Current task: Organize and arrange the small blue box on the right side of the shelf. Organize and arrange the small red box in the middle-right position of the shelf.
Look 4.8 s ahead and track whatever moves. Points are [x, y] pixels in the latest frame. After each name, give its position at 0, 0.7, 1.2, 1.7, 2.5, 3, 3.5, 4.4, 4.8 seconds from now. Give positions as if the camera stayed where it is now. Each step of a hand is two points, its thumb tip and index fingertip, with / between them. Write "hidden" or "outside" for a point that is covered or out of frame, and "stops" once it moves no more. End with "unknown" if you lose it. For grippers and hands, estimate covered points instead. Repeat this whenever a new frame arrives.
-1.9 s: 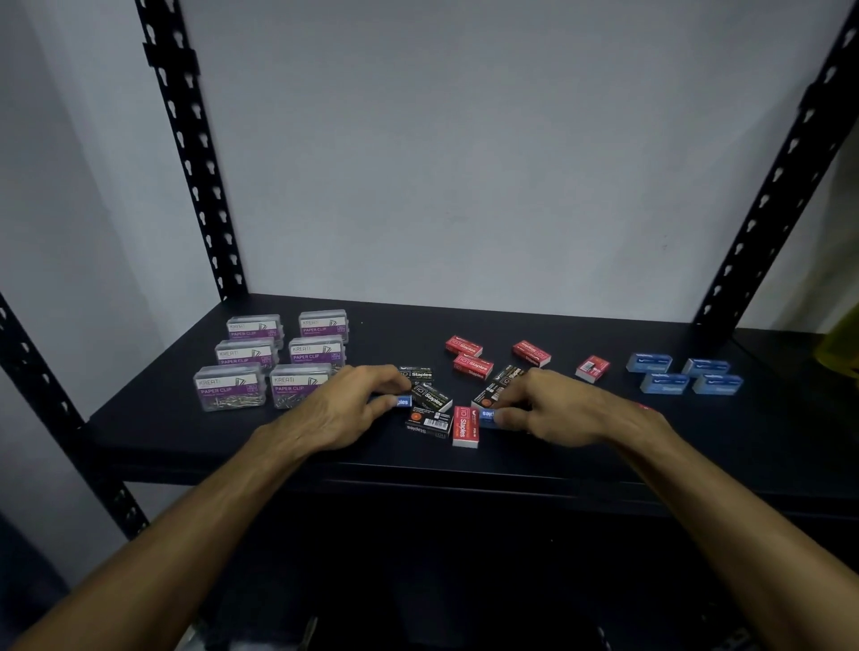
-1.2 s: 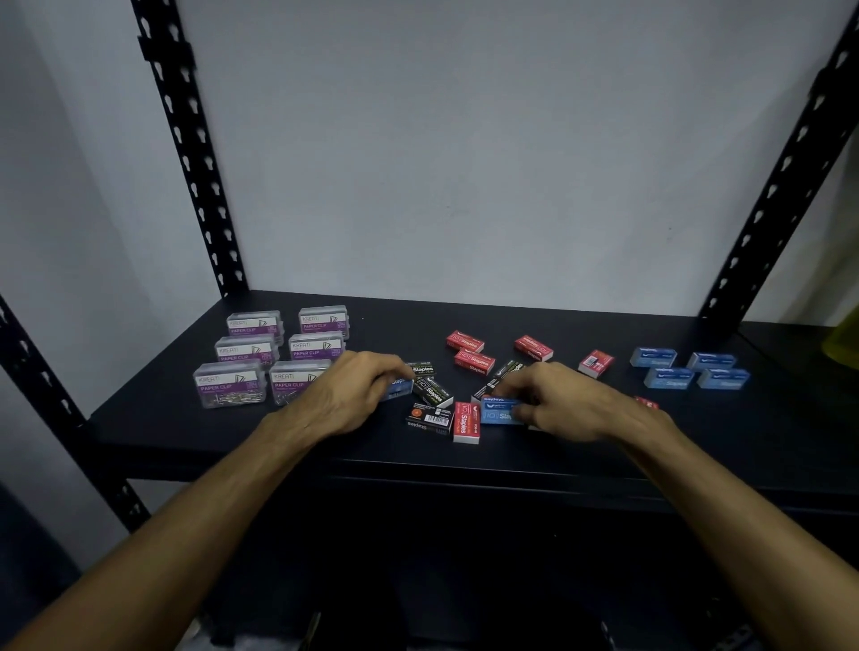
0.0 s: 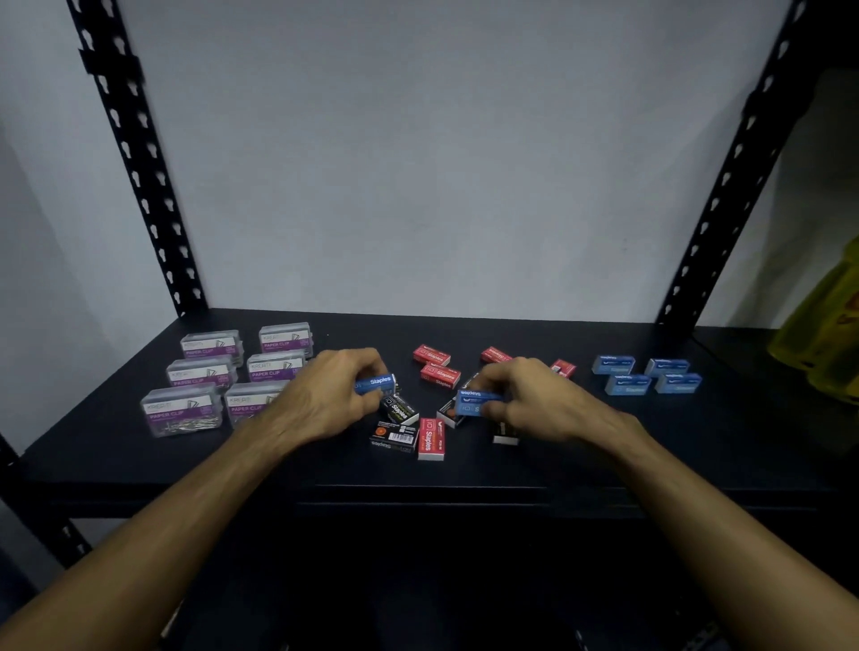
small blue staple box: [374, 385] [556, 382] [643, 409] [660, 417] [641, 416] [646, 410] [651, 409] [641, 416] [641, 416]
small blue staple box: [475, 403] [645, 397] [709, 418] [714, 418] [715, 416] [708, 407] [706, 405] [717, 395] [717, 395]
left hand: [381, 394]/[383, 380] [569, 390]/[569, 381] [649, 415]/[649, 405] [675, 421]/[666, 407] [641, 422]/[656, 390] [644, 413]/[666, 394] [648, 416]/[667, 393] [573, 349]/[576, 343] [500, 351]/[511, 335]
right hand: [479, 404]/[469, 397] [642, 405]/[636, 401] [704, 423]/[696, 420] [713, 424]/[699, 418] [714, 419]/[697, 410] [710, 409]/[691, 393] [711, 411]/[692, 393] [694, 376]/[679, 347] [592, 362]/[564, 347]

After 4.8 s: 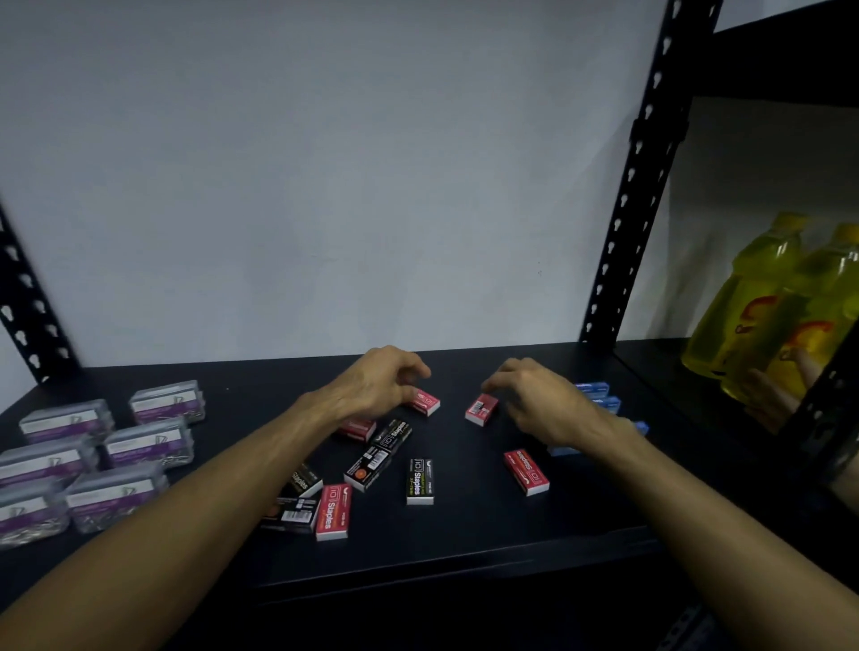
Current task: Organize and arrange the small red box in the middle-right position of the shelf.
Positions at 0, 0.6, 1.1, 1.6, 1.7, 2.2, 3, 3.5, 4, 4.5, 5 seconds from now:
small red staple box: [482, 409] [470, 414] [469, 408] [473, 403] [472, 403] [473, 401] [467, 390] [467, 402] [470, 400] stops
left hand: [415, 393]/[426, 374] [418, 397]/[424, 388] [418, 409]/[418, 397] [412, 408]/[426, 396] [412, 410]/[427, 394] [423, 406]/[430, 395] [417, 401]/[419, 382] [418, 408]/[430, 397] [433, 406]/[447, 395] [422, 392]/[424, 372] [370, 422]/[372, 403]
right hand: [509, 396]/[481, 382] [475, 415]/[466, 403] [476, 403]/[465, 403] [492, 394]/[468, 380] [490, 396]/[469, 379] [485, 403]/[474, 388] [469, 395]/[461, 391] [473, 403]/[465, 402] [479, 400]/[472, 402] [473, 391]/[462, 367] [485, 431]/[493, 423]

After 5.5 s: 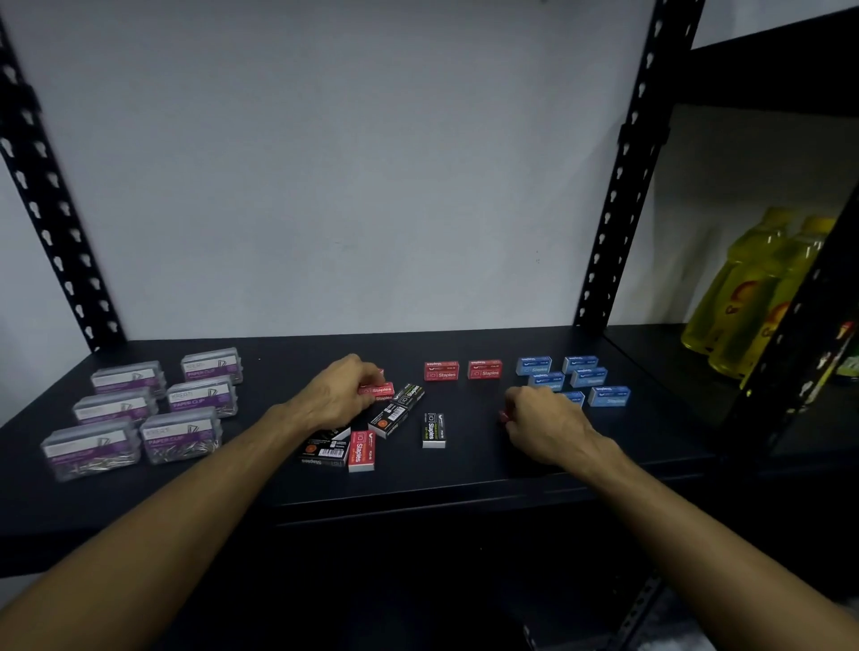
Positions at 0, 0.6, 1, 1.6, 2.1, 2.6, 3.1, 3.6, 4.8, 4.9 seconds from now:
small red staple box: [378, 391] [379, 391] [378, 391] [408, 369] [447, 388] [433, 393] [450, 386] [449, 384] hidden hidden
small red staple box: [507, 417] [497, 416] [499, 417] [499, 396] [498, 392] [493, 380] [486, 386] [485, 385] [491, 379] [491, 379]
left hand: [375, 394]/[383, 381] [376, 404]/[385, 382] [376, 406]/[385, 381] [410, 380]/[411, 362] [448, 396]/[450, 380] [430, 400]/[435, 385] [448, 391]/[452, 379] [449, 390]/[452, 375] [369, 436]/[376, 402] [368, 448]/[377, 408]
right hand: [508, 413]/[511, 410] [492, 425]/[489, 406] [496, 427]/[494, 412] [496, 397]/[499, 398] [495, 395]/[497, 394] [491, 380]/[500, 377] [495, 378]/[485, 380] [492, 378]/[480, 376] [396, 363]/[400, 352] [387, 364]/[392, 354]

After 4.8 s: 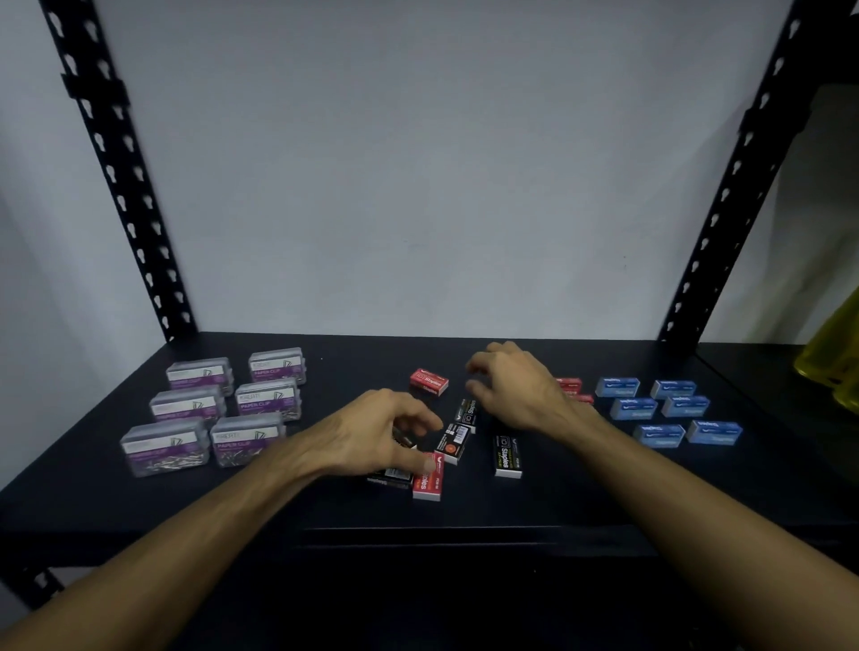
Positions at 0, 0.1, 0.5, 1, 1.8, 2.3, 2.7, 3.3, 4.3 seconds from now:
small red staple box: [428, 477] [428, 477] [429, 474] [427, 470] [426, 458] [419, 455] [430, 413] [538, 413] [525, 428]
small red staple box: [429, 381] [429, 381] [425, 380] [430, 385] [432, 393] [432, 388] [485, 377] [596, 419] [584, 431]
left hand: [440, 461]/[446, 421] [439, 474]/[446, 427] [437, 489]/[449, 432] [435, 490]/[451, 428] [435, 461]/[421, 448] [417, 455]/[435, 434] [426, 421]/[440, 400] [539, 418]/[548, 401] [520, 428]/[536, 410]
right hand: [466, 377]/[469, 364] [456, 377]/[460, 365] [425, 379]/[447, 379] [438, 390]/[443, 377] [443, 394]/[442, 384] [447, 386]/[443, 383] [501, 375]/[495, 372] [611, 418]/[603, 414] [592, 427]/[587, 413]

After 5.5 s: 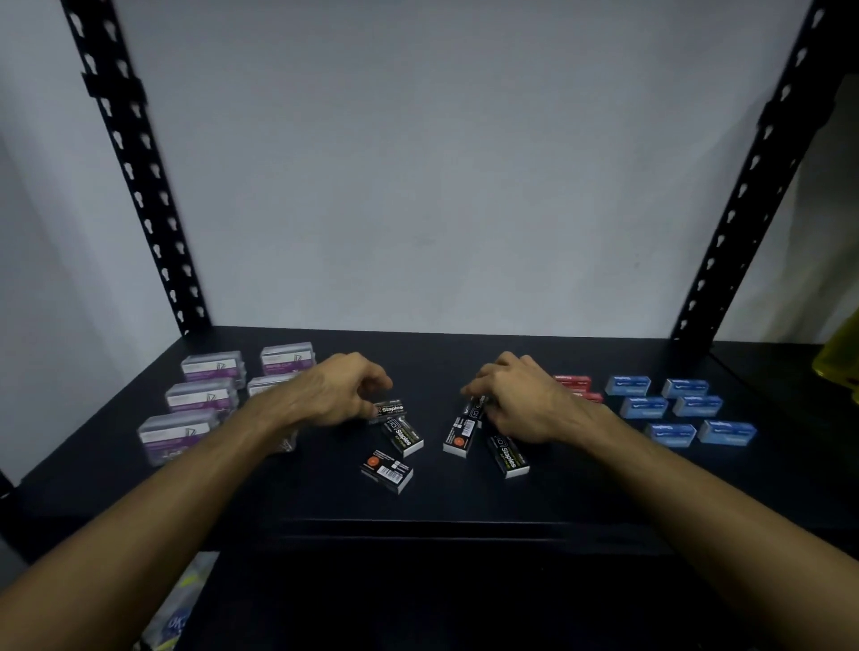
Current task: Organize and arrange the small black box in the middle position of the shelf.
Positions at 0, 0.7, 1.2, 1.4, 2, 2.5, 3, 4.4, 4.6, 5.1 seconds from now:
small black staple box: [387, 409] [388, 405] [391, 405] [395, 390] [406, 375] stops
small black staple box: [474, 407] [464, 407] [464, 404] [454, 388] [443, 377] stops
small black staple box: [403, 435] [403, 435] [403, 435] [403, 435] [403, 435] [403, 435] [403, 435] [396, 421] [396, 421] [397, 412]
small black staple box: [460, 435] [460, 435] [460, 435] [460, 435] [460, 435] [460, 435] [460, 435] [451, 416] [452, 416] [455, 407]
left hand: [377, 410]/[390, 380] [383, 416]/[397, 395] [395, 408]/[398, 401] [398, 393]/[401, 386] [406, 379]/[410, 372] [404, 375]/[403, 348] [408, 414]/[419, 393] [395, 429]/[396, 408] [394, 429]/[401, 409] [395, 416]/[402, 405]
right hand: [490, 401]/[457, 385] [467, 411]/[461, 396] [471, 401]/[465, 396] [463, 386]/[455, 378] [452, 375]/[440, 367] [445, 369]/[438, 346] [429, 415]/[452, 407] [471, 415]/[442, 392] [465, 422]/[443, 401] [464, 402]/[445, 385]

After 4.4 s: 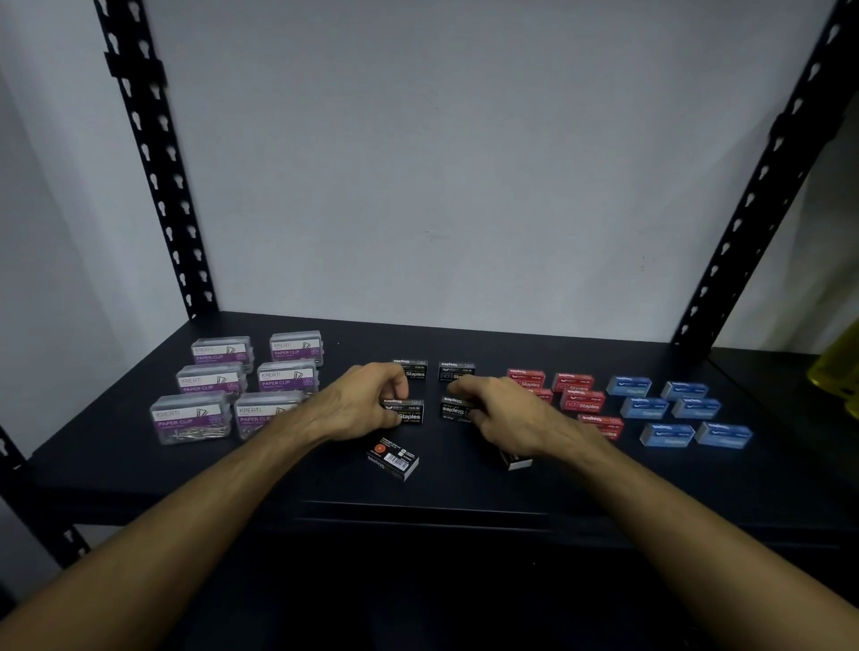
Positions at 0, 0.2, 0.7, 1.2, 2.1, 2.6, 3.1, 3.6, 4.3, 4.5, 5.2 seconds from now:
small black staple box: [404, 411] [404, 410] [405, 402] [405, 402] [409, 390] stops
small black staple box: [458, 408] [458, 408] [462, 400] [461, 393] [447, 391] [456, 394] stops
small black staple box: [393, 458] [393, 458] [393, 458] [393, 458] [393, 458] [393, 458] [393, 458] [405, 457] [410, 437] [410, 437] [408, 428]
small black staple box: [517, 460] [517, 460] [517, 460] [517, 460] [517, 460] [517, 460] [517, 460] [503, 437] [494, 436] [493, 438] [475, 433]
left hand: [402, 418]/[404, 398] [401, 418]/[409, 399] [402, 406]/[410, 395] [403, 405]/[410, 396] [404, 392]/[413, 381] [405, 393]/[410, 365] [407, 463]/[417, 425] [406, 469]/[412, 446] [416, 425]/[425, 427] [413, 428]/[424, 429] [407, 429]/[417, 419]
right hand: [477, 408]/[449, 385] [470, 414]/[449, 393] [471, 395]/[453, 378] [463, 400]/[455, 394] [457, 386]/[441, 376] [468, 376]/[459, 361] [497, 414]/[505, 414] [493, 438]/[525, 453] [491, 444]/[498, 430] [490, 450]/[497, 432] [479, 439]/[475, 427]

